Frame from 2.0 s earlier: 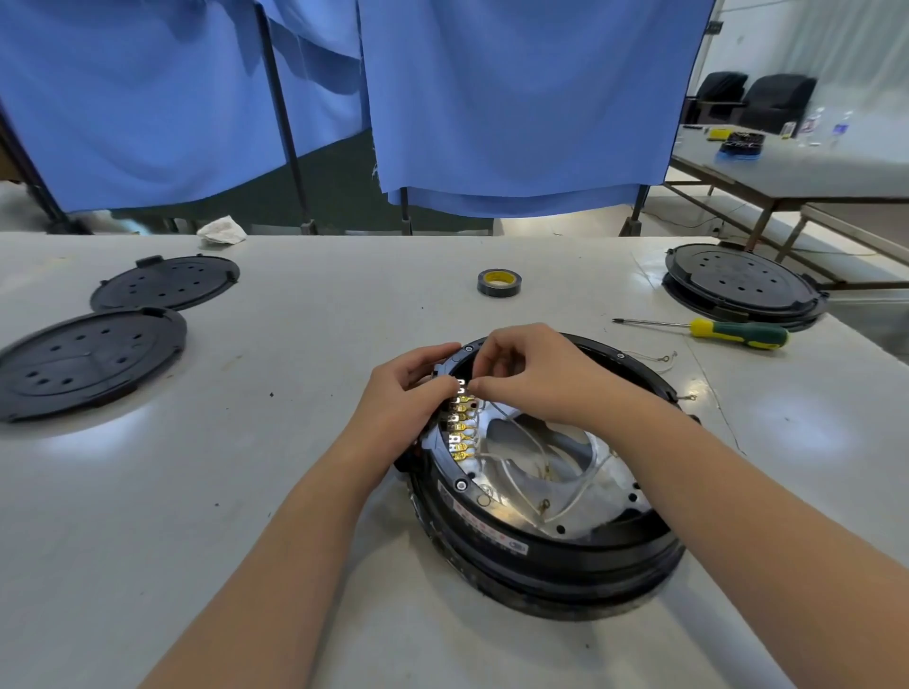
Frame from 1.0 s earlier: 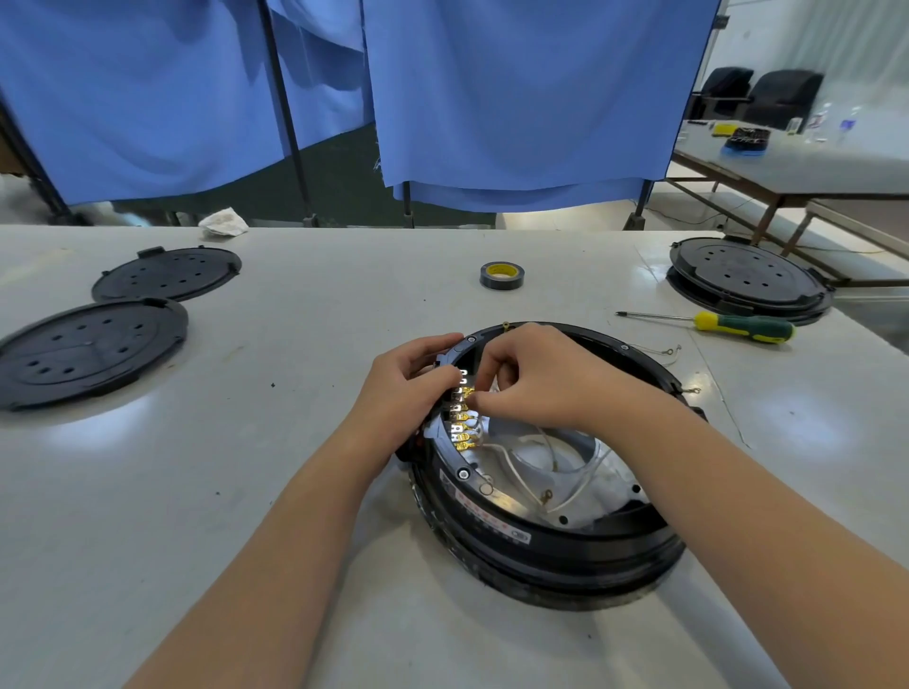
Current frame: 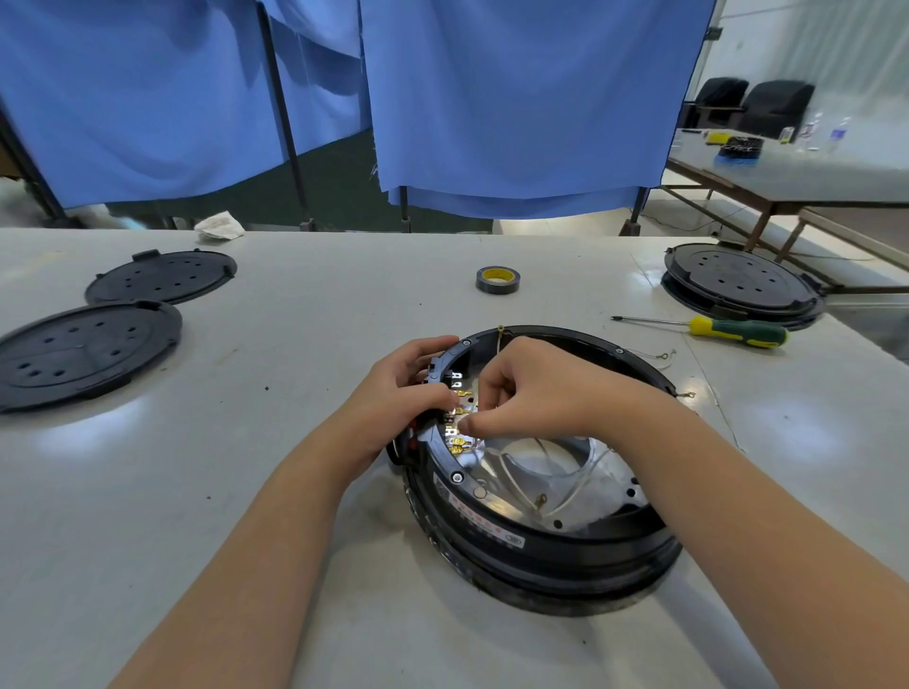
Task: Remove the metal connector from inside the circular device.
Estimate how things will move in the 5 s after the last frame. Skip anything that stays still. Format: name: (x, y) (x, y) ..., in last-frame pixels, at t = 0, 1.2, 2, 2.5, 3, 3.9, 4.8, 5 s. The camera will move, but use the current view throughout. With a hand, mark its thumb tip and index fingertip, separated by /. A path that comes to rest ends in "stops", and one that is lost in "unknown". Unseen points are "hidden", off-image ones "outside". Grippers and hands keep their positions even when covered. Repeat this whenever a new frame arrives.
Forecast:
short wire with brass connectors: (467, 422) (475, 435) (522, 330) (532, 359) (534, 328) (638, 351) stops
right hand: (456, 424)/(490, 430) (466, 447)/(493, 440) (527, 307)/(543, 320) (548, 353)/(565, 357) (558, 329)/(576, 333) (646, 368)/(645, 371) (634, 307)/(621, 303) (568, 310)/(553, 307)

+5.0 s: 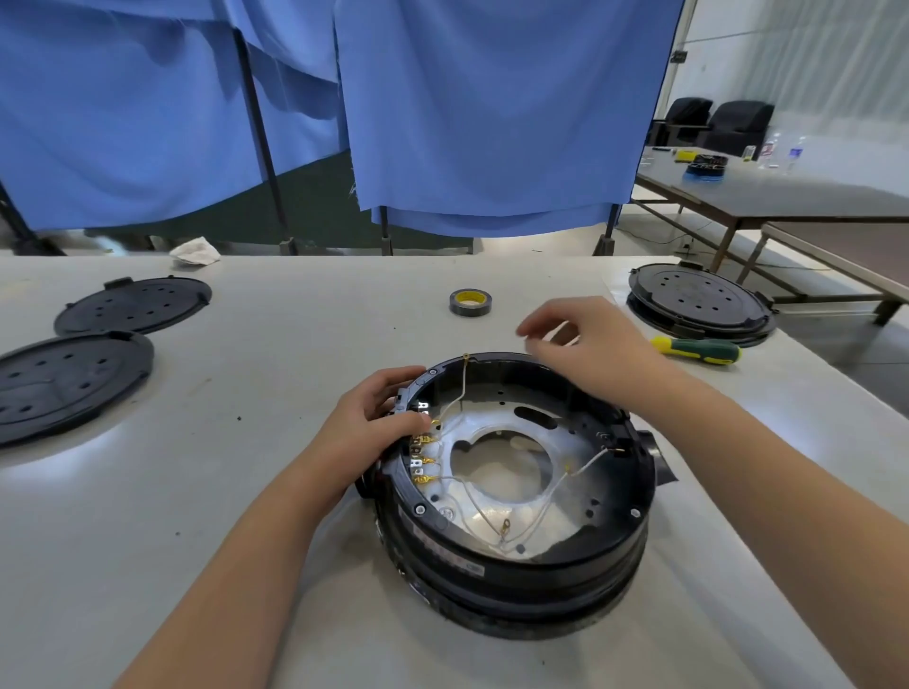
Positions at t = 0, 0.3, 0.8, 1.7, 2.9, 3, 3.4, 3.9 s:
long white wires with ring terminals: (501, 538) (501, 538) (501, 538) (501, 538) (501, 538) (501, 538) (501, 538) (463, 509)
left hand: (429, 420)/(432, 372) (420, 401)/(429, 373) stops
right hand: (528, 338)/(514, 336) (436, 412)/(431, 417) (424, 419)/(424, 425) (426, 440)/(422, 443) (431, 461)/(422, 472) (428, 460)/(422, 475) (422, 452)/(437, 470) (428, 457)/(432, 472)

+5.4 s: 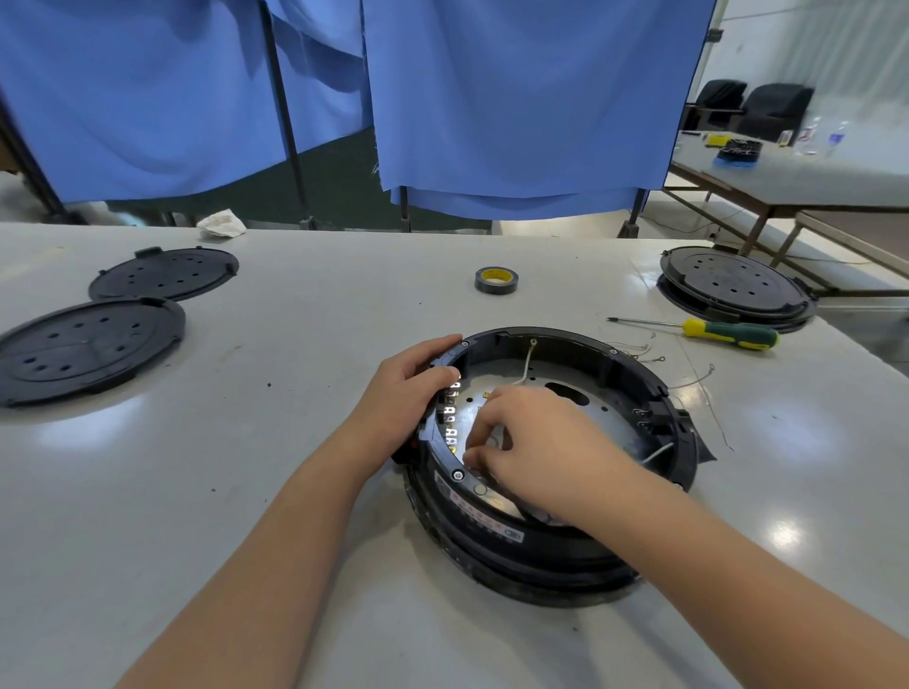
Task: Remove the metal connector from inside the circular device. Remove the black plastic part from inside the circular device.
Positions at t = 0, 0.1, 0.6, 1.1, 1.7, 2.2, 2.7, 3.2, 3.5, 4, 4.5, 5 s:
round black device housing: (547, 465) (546, 465) (544, 467) (538, 469) (514, 469) (513, 467) stops
long white wires with ring terminals: (518, 381) (536, 377) (503, 384) (701, 299) (598, 337) (637, 337) stops
black plastic socket: (656, 419) (656, 419) (656, 419) (656, 419) (656, 419) (656, 419) (656, 419) (639, 413) (636, 415) (642, 415) (649, 408) (656, 401)
left hand: (452, 373)/(467, 336) (452, 373)/(468, 336) (454, 377)/(471, 338) (449, 376)/(465, 337) (428, 377)/(443, 342) (429, 372)/(444, 339) (516, 324)/(531, 306) (633, 381)/(611, 440) (632, 382)/(614, 445) (660, 385)/(626, 439) (650, 416)/(626, 436) (657, 401)/(625, 419)
right hand: (458, 446)/(459, 454) (460, 436)/(460, 448) (486, 288)/(494, 295) (619, 174)/(621, 185) (592, 356)/(591, 358) (604, 334)/(588, 335) (616, 364)/(583, 342) (635, 353)/(589, 351) (628, 353)/(587, 351) (624, 355)/(588, 352) stops

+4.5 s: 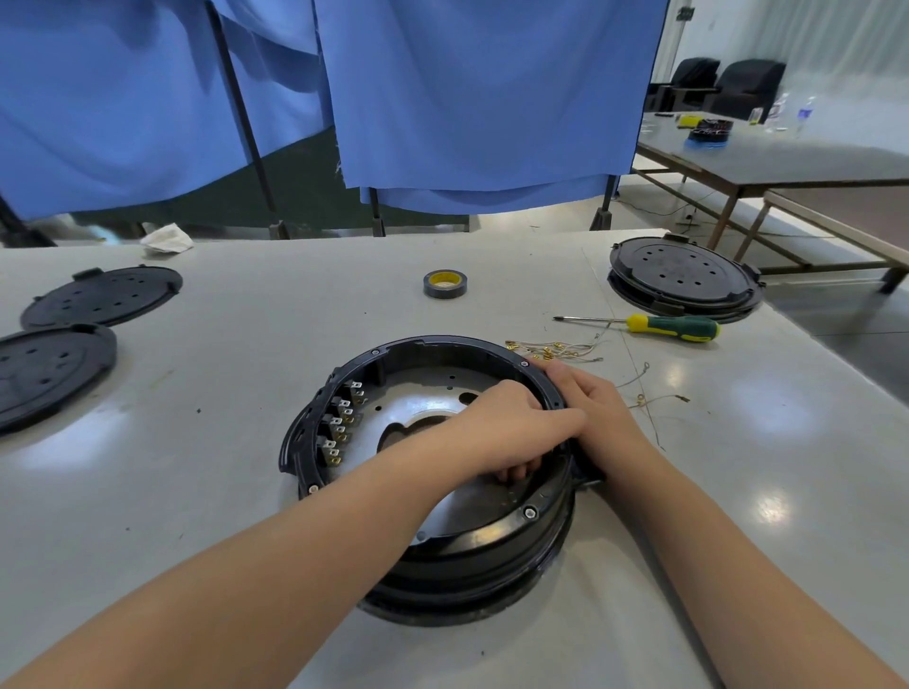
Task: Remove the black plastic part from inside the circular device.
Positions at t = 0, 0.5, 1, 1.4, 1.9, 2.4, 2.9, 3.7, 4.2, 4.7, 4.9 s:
round black device housing: (436, 477) (436, 478) (437, 479) (436, 483) (435, 485) (439, 485) (430, 493) (442, 485) (442, 484) (445, 494) (445, 494)
black plastic socket: (553, 422) (554, 416) (556, 410) (556, 407) (592, 274) (502, 364) (496, 385) (605, 403) (579, 369) hidden hidden
left hand: (572, 423)/(547, 446) (577, 409)/(543, 430) (592, 402)/(542, 412) (582, 412)/(538, 409) (612, 288)/(572, 292) (527, 365)/(516, 392) (538, 361)/(500, 422) (418, 403)/(400, 343) (405, 388)/(395, 332) (363, 378)/(366, 353) (348, 375)/(359, 363)
right hand: (548, 359)/(517, 360) (546, 360)/(515, 366) (543, 401)/(519, 382) (545, 402)/(524, 405) (538, 372)/(516, 381) (547, 359)/(520, 362) (483, 424)/(469, 356) (603, 414)/(588, 385) (578, 385)/(567, 345) (512, 392)/(509, 355) (532, 401)/(515, 356)

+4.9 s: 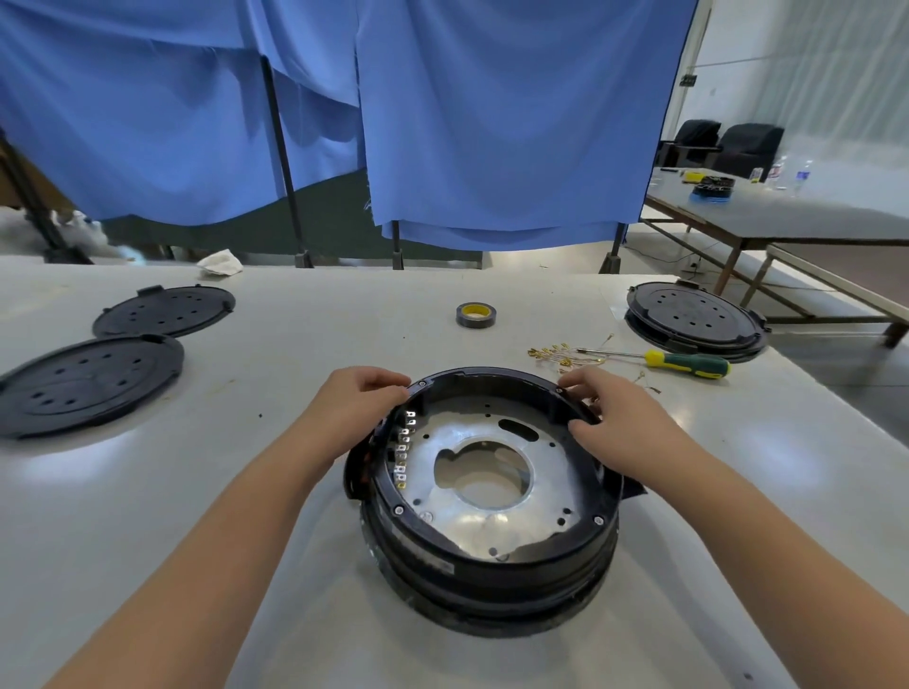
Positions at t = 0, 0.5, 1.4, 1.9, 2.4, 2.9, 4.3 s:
round black device housing: (490, 497) (504, 479) (529, 477) stops
left hand: (405, 388)/(414, 378) (425, 397)/(429, 403) (433, 408)/(450, 387) (436, 404)/(457, 384) (435, 404)/(459, 383) stops
right hand: (566, 420)/(551, 380) (574, 384)/(545, 361) (550, 360)/(540, 344) (442, 423)/(451, 446) (425, 421)/(452, 447) (430, 430)/(450, 444) (446, 438)/(451, 455)

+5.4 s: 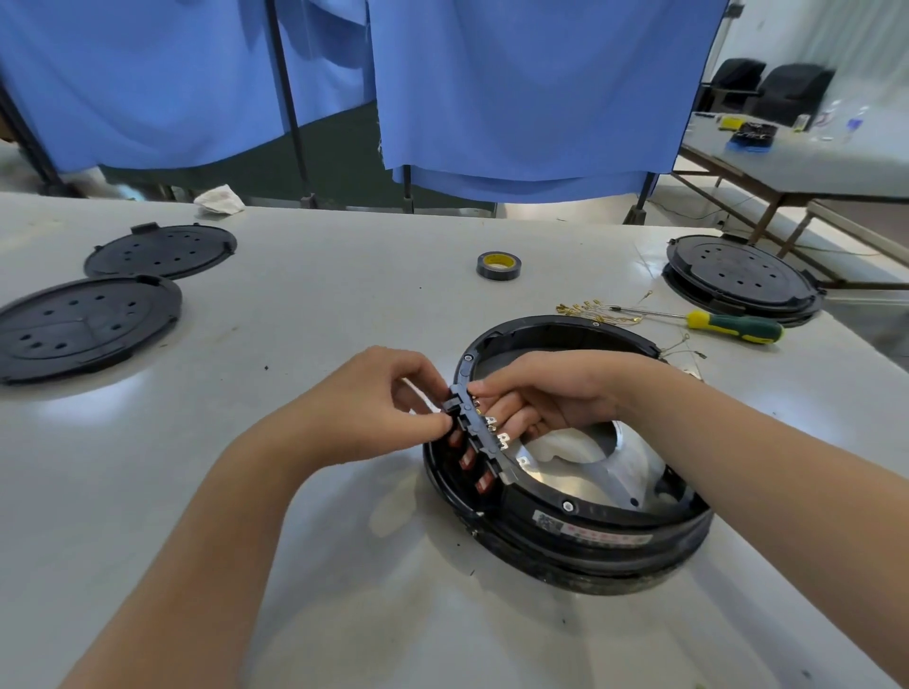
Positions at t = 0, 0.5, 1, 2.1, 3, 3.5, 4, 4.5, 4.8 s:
round black device housing: (568, 453) (566, 453) (566, 453) (577, 454) (530, 444) (536, 443) stops
black switch with red button: (452, 409) (446, 412) (443, 409) (675, 308) (659, 385) hidden hidden hidden hidden
left hand: (451, 420)/(448, 408) (453, 419)/(444, 417) (431, 416)/(435, 410) (479, 391)/(503, 331) (433, 389)/(457, 334) (426, 358)/(435, 335) (424, 419)/(424, 415) (421, 446)/(428, 432) (421, 446)/(425, 431)
right hand: (462, 392)/(466, 420) (467, 391)/(466, 428) (465, 395)/(473, 424) (684, 294)/(679, 282) (662, 357)/(665, 358) (472, 364)/(471, 378) (448, 405)/(462, 420) (448, 407)/(480, 419) (450, 410)/(485, 414)

